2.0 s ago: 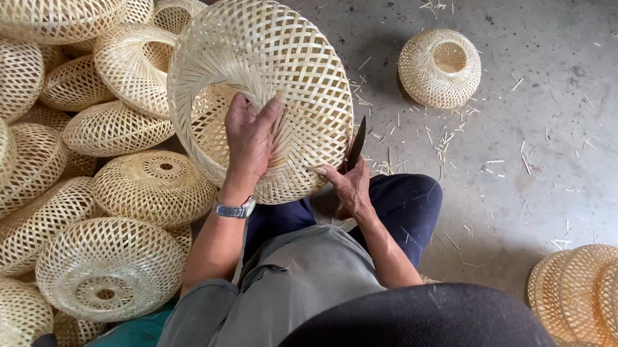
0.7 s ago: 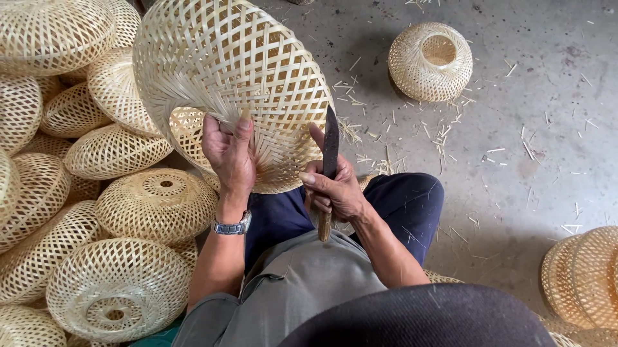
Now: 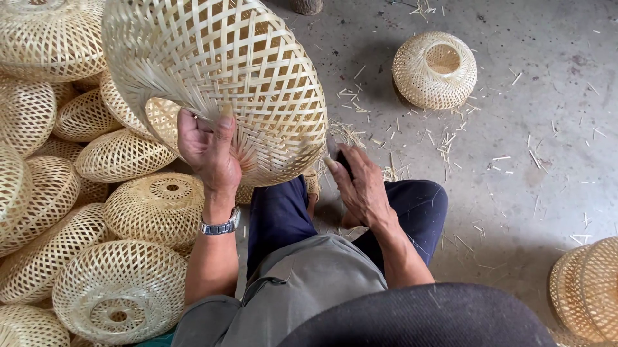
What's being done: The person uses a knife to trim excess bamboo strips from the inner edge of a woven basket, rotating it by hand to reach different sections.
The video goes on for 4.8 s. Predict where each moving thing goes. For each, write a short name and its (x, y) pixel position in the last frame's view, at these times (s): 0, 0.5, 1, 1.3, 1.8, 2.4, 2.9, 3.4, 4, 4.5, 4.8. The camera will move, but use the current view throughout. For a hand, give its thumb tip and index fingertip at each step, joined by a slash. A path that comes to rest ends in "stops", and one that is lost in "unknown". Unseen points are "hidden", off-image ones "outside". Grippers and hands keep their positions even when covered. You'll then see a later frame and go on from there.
large woven bamboo basket: (214, 85) (200, 78) (202, 84) (205, 90) (201, 85) (184, 83) (210, 91) (213, 94) (170, 96) (169, 102) (197, 104)
knife with wooden handle: (342, 162) (326, 152) (324, 155) (337, 153) (316, 144) (320, 135) (325, 126) (324, 128) (300, 148) (290, 140) (325, 145)
left hand: (227, 116)/(206, 94) (219, 112)/(197, 96) (220, 119)/(199, 98) (219, 116)/(203, 100) (221, 116)/(199, 99) (240, 125)/(217, 109) (256, 145)/(238, 124) (259, 144)/(243, 128) (271, 142)/(247, 129) (273, 145)/(253, 139) (279, 144)/(261, 134)
right hand: (331, 161)/(336, 142) (316, 155)/(335, 108) (312, 150)/(313, 115) (331, 144)/(336, 115) (309, 152)/(324, 107) (289, 172)/(288, 140) (300, 132)/(308, 105) (297, 135)/(302, 112) (288, 154)/(310, 101) (286, 146)/(286, 108) (299, 148)/(293, 116)

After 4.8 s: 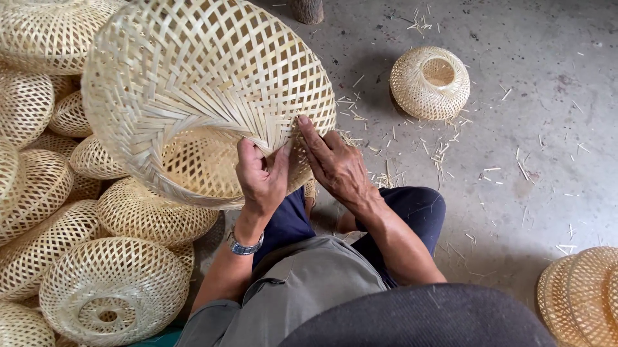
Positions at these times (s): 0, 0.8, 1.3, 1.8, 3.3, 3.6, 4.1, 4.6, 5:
large woven bamboo basket: (209, 101) (220, 87) (217, 76) (205, 80) (221, 88) (216, 87) (204, 87) (196, 92) (198, 95)
knife with wooden handle: (332, 149) (406, 165) (324, 141) (315, 133) (336, 142) (306, 158) (320, 151) (313, 142) (342, 139)
left hand: (287, 145)/(270, 134) (245, 99)/(229, 85) (261, 107)/(246, 92) (260, 109)/(240, 93) (257, 106)/(246, 95) (258, 105)/(241, 84) (261, 111)/(244, 93) (266, 116)/(245, 101) (263, 115)/(244, 98)
right hand: (306, 150)/(303, 118) (414, 115)/(435, 91) (312, 147)/(336, 96) (309, 137)/(314, 101) (312, 146)/(319, 116) (295, 168)/(299, 117) (306, 161)/(328, 110) (308, 151)/(322, 105) (312, 150)/(301, 119)

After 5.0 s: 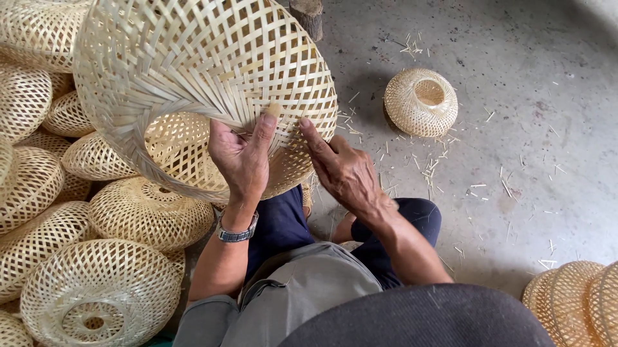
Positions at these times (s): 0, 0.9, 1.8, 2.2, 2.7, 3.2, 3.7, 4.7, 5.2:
large woven bamboo basket: (206, 93) (208, 90) (216, 71) (212, 71) (219, 77) (229, 85) (231, 75) (246, 80) (261, 99)
knife with wooden handle: (341, 143) (387, 140) (336, 147) (316, 139) (309, 139) (317, 142) (325, 144) (347, 151) (348, 159)
left hand: (269, 115)/(250, 98) (295, 109)/(277, 91) (269, 99)/(267, 91) (279, 110)/(273, 97) (278, 110)/(273, 94) (270, 112)/(267, 100) (282, 110)/(269, 95) (264, 104)/(260, 86) (277, 126)/(275, 131)
right hand: (313, 153)/(304, 122) (335, 133)/(303, 118) (328, 155)/(351, 116) (304, 150)/(334, 101) (302, 145)/(308, 104) (350, 124)/(360, 93) (315, 154)/(340, 106) (339, 155)/(358, 120) (340, 161)/(361, 130)

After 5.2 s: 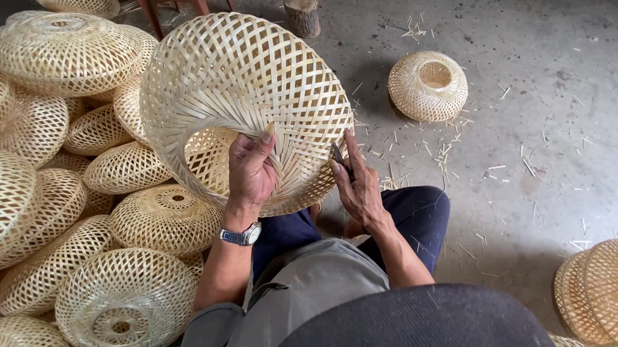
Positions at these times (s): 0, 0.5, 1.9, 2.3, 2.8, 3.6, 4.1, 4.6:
large woven bamboo basket: (246, 114) (249, 110) (250, 112) (242, 115) (248, 116) (224, 103) (215, 97) (226, 108)
knife with wooden handle: (342, 162) (342, 167) (339, 161) (376, 183) (346, 153) (334, 154) (327, 154) (370, 181)
left hand: (265, 138)/(264, 143) (268, 140)/(272, 134) (264, 143)/(269, 143) (253, 139)/(251, 162) (264, 131)/(253, 112) (256, 127)/(237, 102) (269, 133)/(252, 107) (271, 133)/(255, 113)
right hand: (334, 165)/(352, 131) (335, 170)/(355, 136) (331, 171)/(345, 127) (327, 169)/(319, 135) (340, 165)/(351, 121) (330, 166)/(337, 120) (322, 167)/(328, 123) (327, 171)/(321, 138)

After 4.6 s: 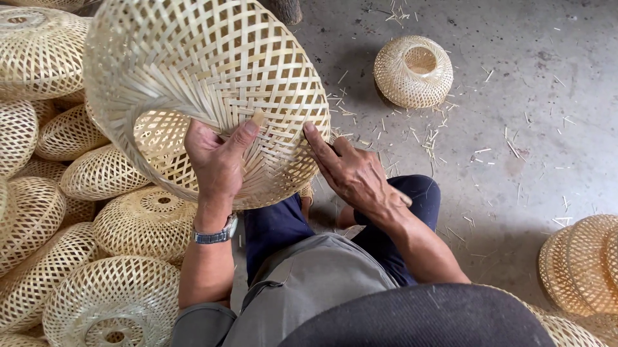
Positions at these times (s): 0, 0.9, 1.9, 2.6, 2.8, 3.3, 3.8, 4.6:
large woven bamboo basket: (207, 96) (223, 93) (201, 89) (201, 93) (204, 93) (221, 98) (234, 119) (231, 121)
knife with wooden handle: (359, 170) (350, 147) hidden (319, 151) (329, 154) (352, 161) (349, 166) (352, 169)
left hand: (255, 122)/(239, 101) (245, 111)/(233, 86) (269, 120)/(253, 95) (269, 125)/(258, 102) (270, 131)/(257, 102) (247, 127)/(246, 109) (233, 132)/(253, 111) (241, 135)/(259, 118)
right hand: (316, 160)/(308, 127) (347, 157)/(353, 122) (309, 156)/(300, 120) (314, 164)/(323, 119) (307, 161)/(304, 123) (308, 159)/(340, 96) (313, 159)/(330, 107) (321, 164)/(332, 113)

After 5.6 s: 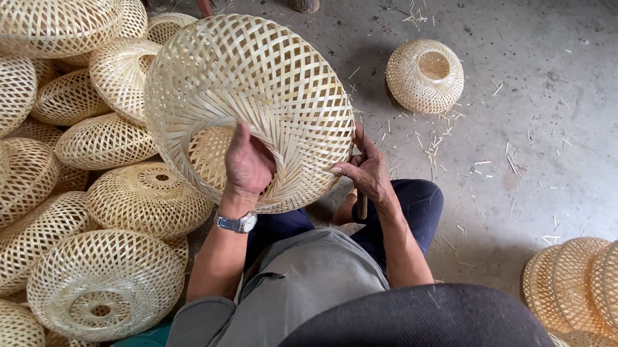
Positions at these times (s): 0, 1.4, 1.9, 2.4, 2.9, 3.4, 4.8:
large woven bamboo basket: (249, 114) (261, 110) (227, 108) (232, 109) (235, 109) (248, 112) (257, 103)
knife with wooden handle: (361, 177) (389, 168) (378, 169) (367, 161) (375, 162) (371, 161) (364, 181)
left hand: (242, 127)/(254, 106) (268, 99)/(274, 123) (279, 106)/(290, 132) (275, 103)/(286, 126) (280, 107)/(290, 129) (284, 110)/(287, 138) (284, 143)/(284, 118)
right hand: (333, 168)/(350, 120) (355, 159)/(368, 117) (319, 166)/(304, 128) (319, 161)/(291, 137) (317, 167)/(301, 126) (318, 157)/(297, 132) (331, 166)/(351, 125)

